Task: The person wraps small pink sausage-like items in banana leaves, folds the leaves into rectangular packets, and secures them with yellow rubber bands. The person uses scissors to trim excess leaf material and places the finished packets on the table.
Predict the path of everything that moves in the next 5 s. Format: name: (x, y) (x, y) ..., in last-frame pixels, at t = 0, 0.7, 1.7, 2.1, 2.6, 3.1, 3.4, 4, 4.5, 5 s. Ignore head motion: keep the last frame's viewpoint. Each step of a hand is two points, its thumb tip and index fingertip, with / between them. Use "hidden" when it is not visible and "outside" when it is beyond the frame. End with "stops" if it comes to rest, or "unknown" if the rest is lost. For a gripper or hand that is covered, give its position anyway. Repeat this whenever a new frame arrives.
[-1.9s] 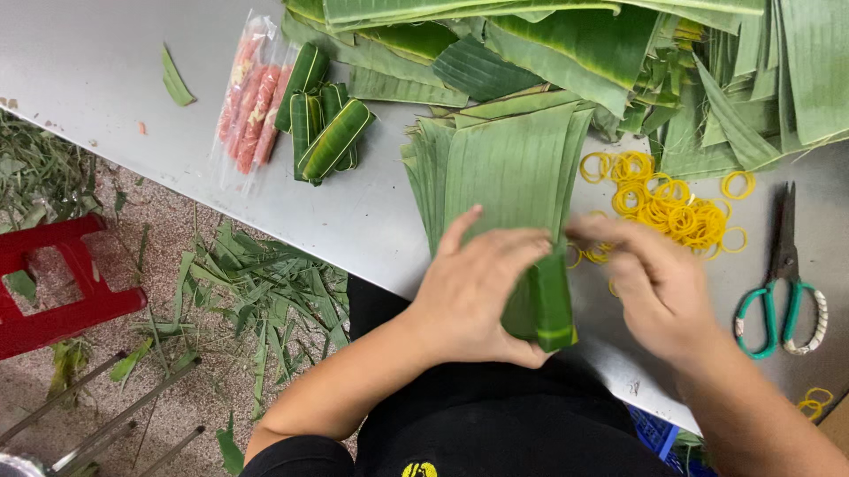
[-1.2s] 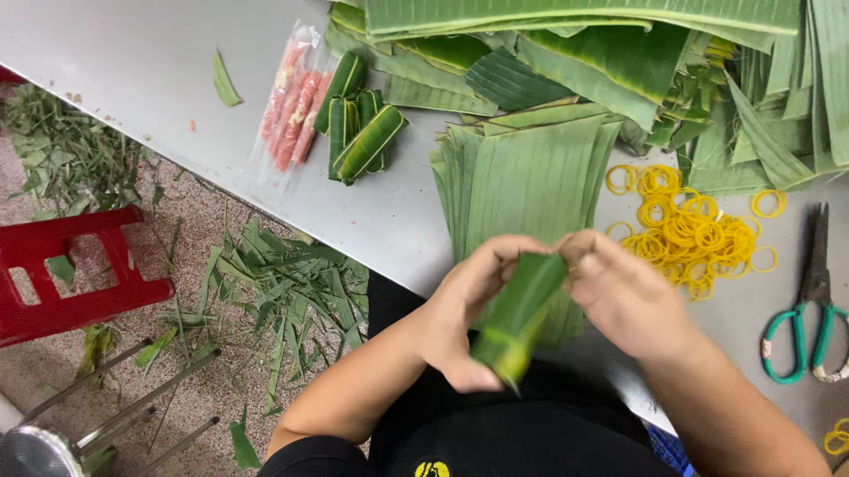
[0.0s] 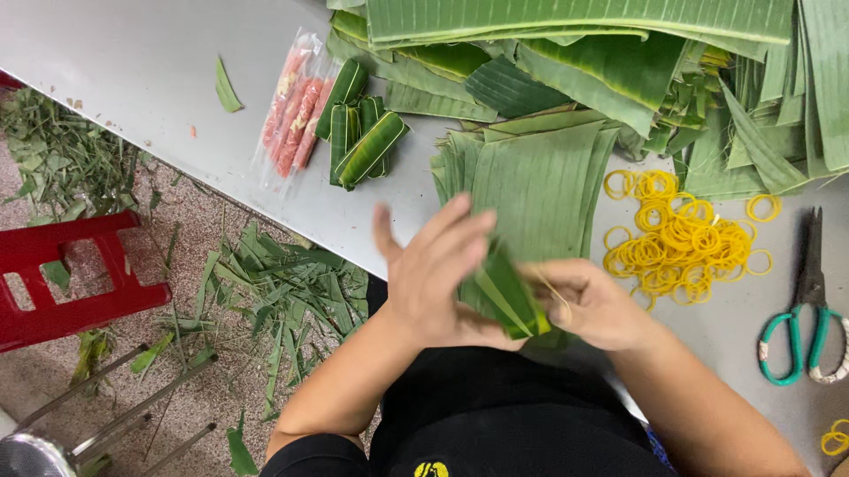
banana leaf packet: (504, 291) (497, 314) (438, 173) (415, 116) stops
large banana leaf: (577, 19) (577, 19) (509, 68) (610, 58) (528, 79) (579, 46) (617, 21) stops
banana leaf strips: hidden hidden hidden (194, 160) (464, 208) (162, 220) (530, 225) (522, 327) (578, 187) (527, 220)
pink sausage in plastic: (287, 83) (287, 83) (287, 83) (287, 83) (287, 83) (287, 83) (287, 83) (287, 83) (287, 83) (284, 65)
yellow rubber band: (547, 289) (485, 304) hidden hidden hidden hidden hidden hidden hidden hidden
left hand: (531, 340)/(474, 232) (470, 377)/(511, 253) (340, 121)/(374, 75) (203, 132)/(219, 111) (386, 124)/(413, 124) (233, 222)/(240, 203) (500, 245)/(517, 243) (534, 303)/(526, 287) (307, 110)/(284, 86) (288, 87)/(258, 55)
right hand: (553, 305)/(504, 266) (549, 255)/(516, 276) (641, 57)/(631, 64) (614, 93)/(606, 57) (609, 95)/(580, 71) unknown

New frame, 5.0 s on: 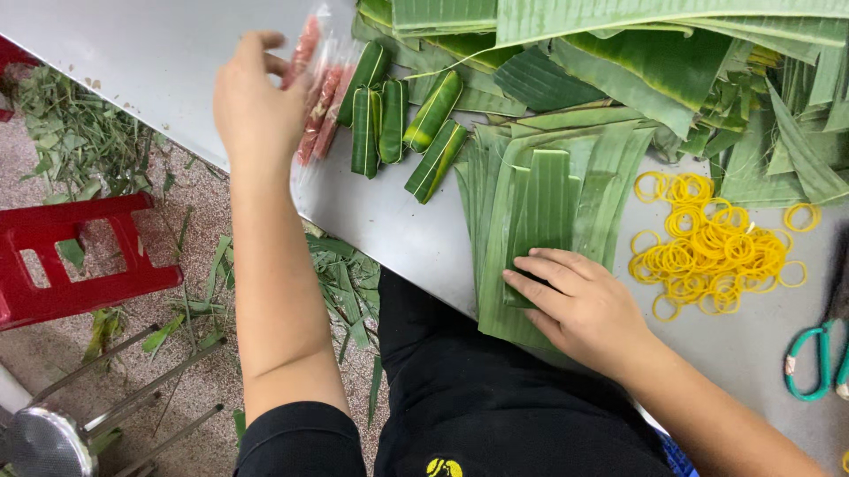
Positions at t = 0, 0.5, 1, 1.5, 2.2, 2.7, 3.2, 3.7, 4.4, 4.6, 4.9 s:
banana leaf wrapper / packet: (501, 252) (501, 252) (501, 252) (501, 252) (501, 252) (501, 252) (501, 252) (586, 201) (581, 218) (571, 243) (572, 226)
banana leaf strips: (541, 219) (549, 214) (549, 214) (555, 213) (549, 207) (548, 194) (540, 177) (534, 257) (545, 239) hidden hidden
pink sausage in plastic: (302, 53) (521, 257) (547, 273) (560, 269) hidden hidden hidden hidden hidden hidden hidden
left hand: (305, 76)/(277, 42) (501, 261)/(513, 244) (491, 257)/(504, 271) (527, 271)/(517, 271) (524, 273)/(536, 251) (522, 250)/(537, 226) (528, 280)/(541, 264) (515, 340)/(524, 321) (537, 267)/(541, 239) (529, 274)/(533, 249) (535, 243)/(538, 220)
right hand: (529, 310)/(509, 273) (554, 295)/(546, 253) (597, 281)/(581, 306) (567, 277)/(584, 276) (557, 281)/(558, 255) (556, 254)/(556, 224) (567, 212)/(565, 174) (557, 311)/(553, 263) (549, 291)/(551, 254) (552, 280)/(551, 245) (556, 258)/(555, 230)

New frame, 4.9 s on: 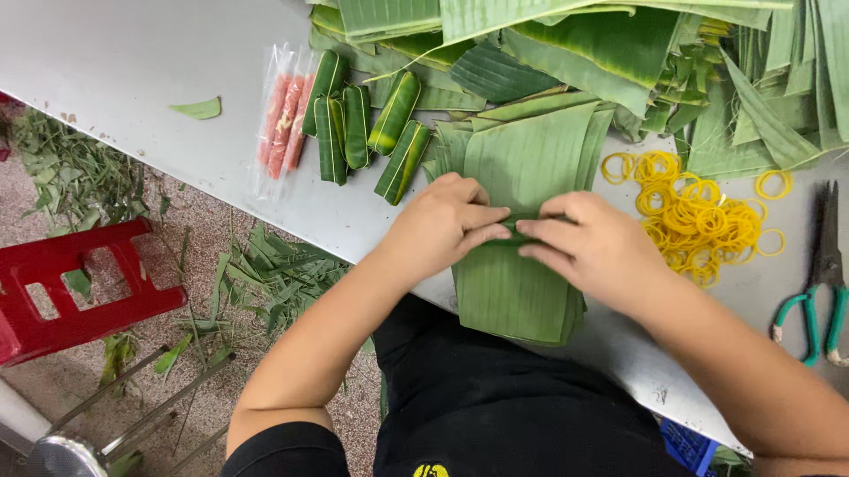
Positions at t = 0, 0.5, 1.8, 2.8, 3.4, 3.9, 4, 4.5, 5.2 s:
banana leaf wrapper / packet: (515, 223) (511, 186) (524, 288) hidden (551, 297) (540, 306) (535, 305) (483, 301) (470, 235)
yellow rubber band: hidden hidden hidden hidden hidden hidden hidden (523, 264) (485, 280)
left hand: (504, 240)/(506, 217) (499, 211)/(495, 163) (516, 328)/(514, 219) (512, 332)/(562, 304) (523, 334)/(555, 257) (538, 353)/(528, 250) (536, 355)/(523, 245) (491, 373)/(496, 233) (469, 262)/(483, 181)
right hand: (528, 253)/(523, 225) (532, 215)/(529, 173) (519, 328)/(522, 251) (508, 345)/(507, 309) (564, 270)/(548, 256) (628, 188)/(638, 176) (632, 181)/(639, 178) (542, 267)/(528, 262) (511, 320)/(509, 300)

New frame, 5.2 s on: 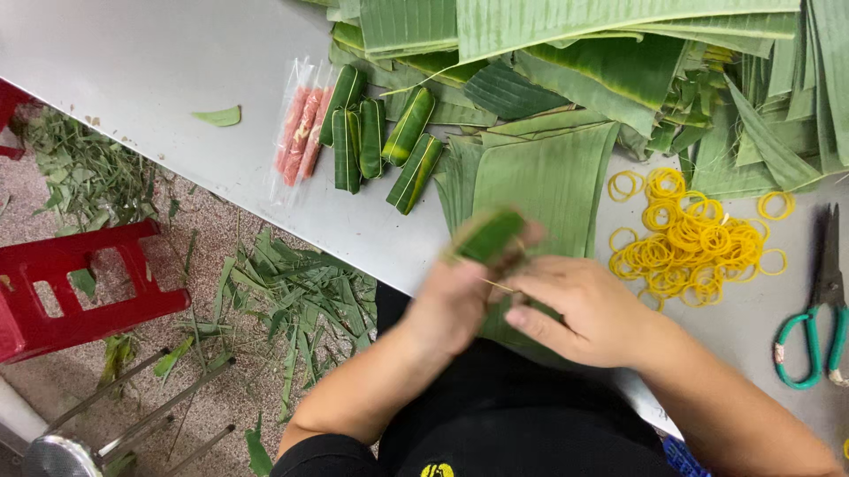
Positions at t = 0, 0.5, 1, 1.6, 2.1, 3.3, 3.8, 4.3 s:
banana leaf wrapper / packet: (487, 238) (508, 293) (513, 287) (382, 164) (437, 173) stops
large banana leaf: (604, 20) (604, 20) (604, 20) (604, 20) (683, 36) (775, 64) (521, 108) (540, 76)
yellow rubber band: (496, 285) (542, 258) (547, 297) hidden hidden hidden hidden hidden
left hand: (484, 265)/(496, 188) (531, 322)/(490, 245) (528, 353)/(517, 227) (411, 214)/(381, 138) (472, 196)/(472, 133) (199, 148)/(194, 122) (429, 121)/(445, 109) (207, 147)/(197, 137)
right hand: (521, 325)/(518, 305) (537, 280)/(516, 228) (547, 283)/(515, 245) (567, 86)/(582, 20) (684, 62)/(706, 18) (786, 116)/(770, 146) (625, 169)/(614, 178) (644, 86)/(632, 121)

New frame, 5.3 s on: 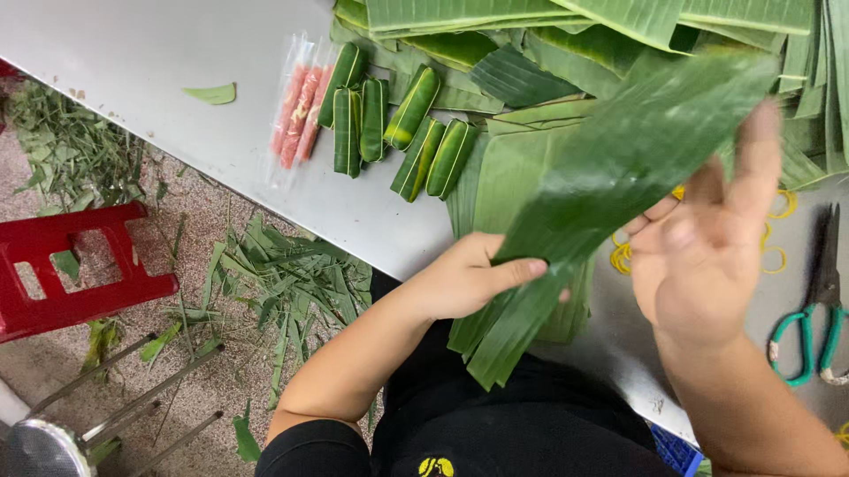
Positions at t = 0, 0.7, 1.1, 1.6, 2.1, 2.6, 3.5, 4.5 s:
banana leaf strips: (597, 199) (521, 325) (562, 239) (537, 217) stops
pink sausage in plastic: (287, 110) (287, 110) (287, 110) (297, 94) (297, 101) (293, 98) (483, 247) (547, 258)
left hand: (538, 270)/(558, 279) (551, 304)/(538, 289) (454, 223)/(451, 185) (302, 104)/(288, 102) (287, 100)/(281, 91) (292, 97)/(264, 86) (479, 261)/(484, 237) (518, 296)/(532, 260)
right hand: (659, 220)/(719, 138) (540, 285)/(564, 264) (596, 252)/(589, 232) (522, 299)/(498, 269) (523, 301)/(500, 266) (521, 301)/(498, 265) (536, 292)/(526, 253) (558, 299)/(552, 266)

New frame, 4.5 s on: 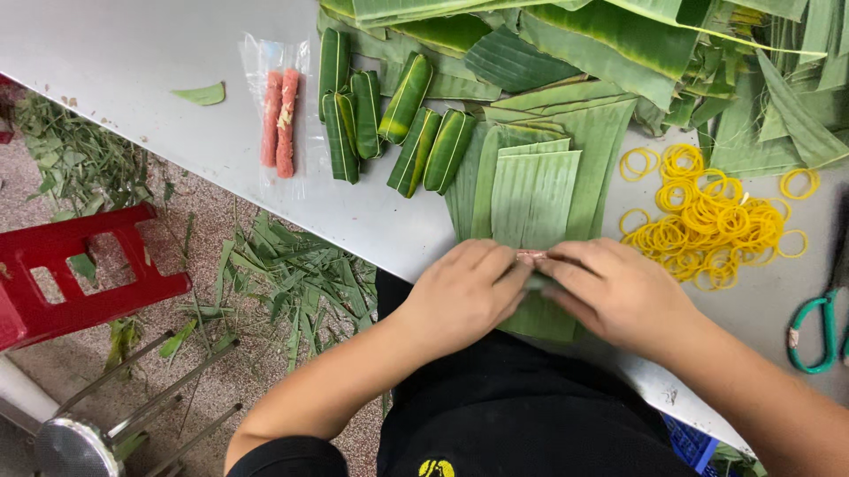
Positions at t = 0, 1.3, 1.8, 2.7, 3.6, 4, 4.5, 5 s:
banana leaf wrapper / packet: (537, 315) (545, 291) (526, 240) (537, 204) (535, 139) (532, 132) (523, 243) (527, 263)
banana leaf strips: (533, 205) (528, 228) (535, 197) hidden hidden hidden hidden hidden
left hand: (512, 291)/(525, 253) (493, 331)/(500, 311) (524, 236)/(519, 215) (514, 234)/(519, 208) (523, 159)/(524, 116) (527, 161)/(524, 104) (522, 256)/(515, 188) (529, 312)/(518, 218)
right hand: (553, 293)/(545, 259) (547, 331)/(537, 257) (540, 281)/(541, 247) (540, 232)/(541, 198) (556, 164)/(554, 133) (554, 166)/(557, 111) (529, 299)/(515, 241) (534, 304)/(525, 235)

